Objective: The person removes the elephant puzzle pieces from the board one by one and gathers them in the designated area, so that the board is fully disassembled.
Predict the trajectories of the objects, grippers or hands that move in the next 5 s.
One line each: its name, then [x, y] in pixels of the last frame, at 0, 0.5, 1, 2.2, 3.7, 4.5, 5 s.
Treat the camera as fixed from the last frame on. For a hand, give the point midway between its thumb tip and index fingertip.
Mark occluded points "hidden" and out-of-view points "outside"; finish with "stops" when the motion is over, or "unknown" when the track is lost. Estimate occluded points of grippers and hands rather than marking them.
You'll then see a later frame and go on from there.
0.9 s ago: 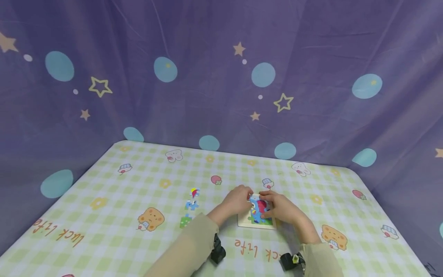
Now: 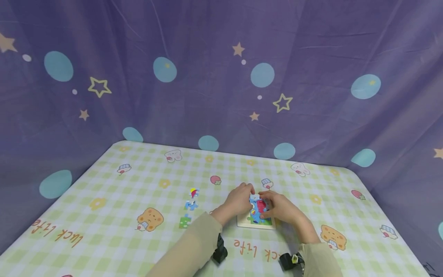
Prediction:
blue, white and red puzzle piece: [255, 198] [257, 199] [252, 198] [227, 195] [212, 192] stops
left hand: [247, 200] [248, 198] [243, 195] [219, 190] [204, 188] [202, 189] [214, 190]

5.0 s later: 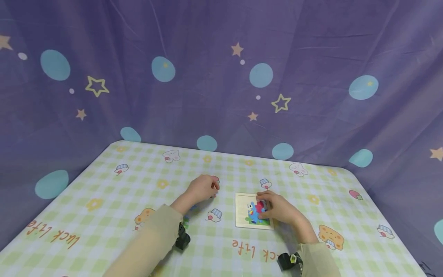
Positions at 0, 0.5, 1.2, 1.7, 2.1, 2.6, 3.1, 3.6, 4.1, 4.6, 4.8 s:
elephant eye puzzle piece: [253, 208] [253, 208] [253, 208] [252, 207] [252, 207] [253, 206] [253, 205] [252, 205] [238, 203] [223, 201] [219, 201]
left hand: [212, 190] [232, 197] [245, 207] [246, 208] [246, 208] [246, 207] [247, 202] [244, 200] [231, 195] [215, 193] [212, 193]

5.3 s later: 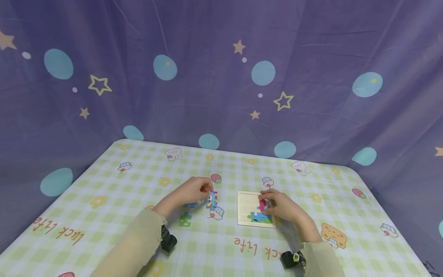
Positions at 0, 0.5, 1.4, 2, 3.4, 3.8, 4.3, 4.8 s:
left hand: [206, 194] [203, 196] [203, 197] [212, 199] [249, 216] [250, 217] [252, 214] [252, 212]

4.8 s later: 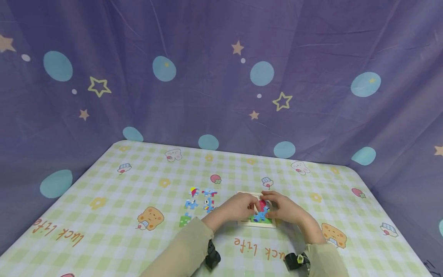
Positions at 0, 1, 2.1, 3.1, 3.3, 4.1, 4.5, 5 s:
blue and green puzzle piece: [258, 217] [243, 216] [215, 218] [209, 221] [209, 221] [208, 222] [208, 222] hidden
left hand: [252, 212] [237, 210] [210, 213] [203, 216] [204, 216] [210, 212] [228, 209] [244, 204]

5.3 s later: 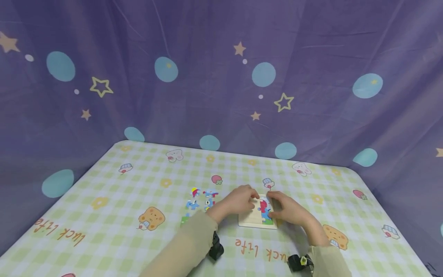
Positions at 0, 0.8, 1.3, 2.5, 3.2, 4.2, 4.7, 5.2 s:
red and white corner puzzle piece: [264, 200] [264, 200] [264, 201] [264, 200] [263, 200] [252, 198] [235, 188] [229, 192]
left hand: [251, 202] [256, 202] [257, 201] [257, 200] [256, 197] [245, 192] [230, 182] [224, 185]

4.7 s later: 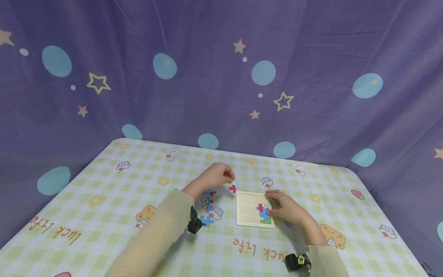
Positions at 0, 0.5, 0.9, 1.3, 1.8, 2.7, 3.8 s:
red and white corner puzzle piece: [234, 187] [227, 191] stops
left hand: [228, 181] [223, 184] [221, 186] [221, 187] [221, 186] [243, 196] [254, 206]

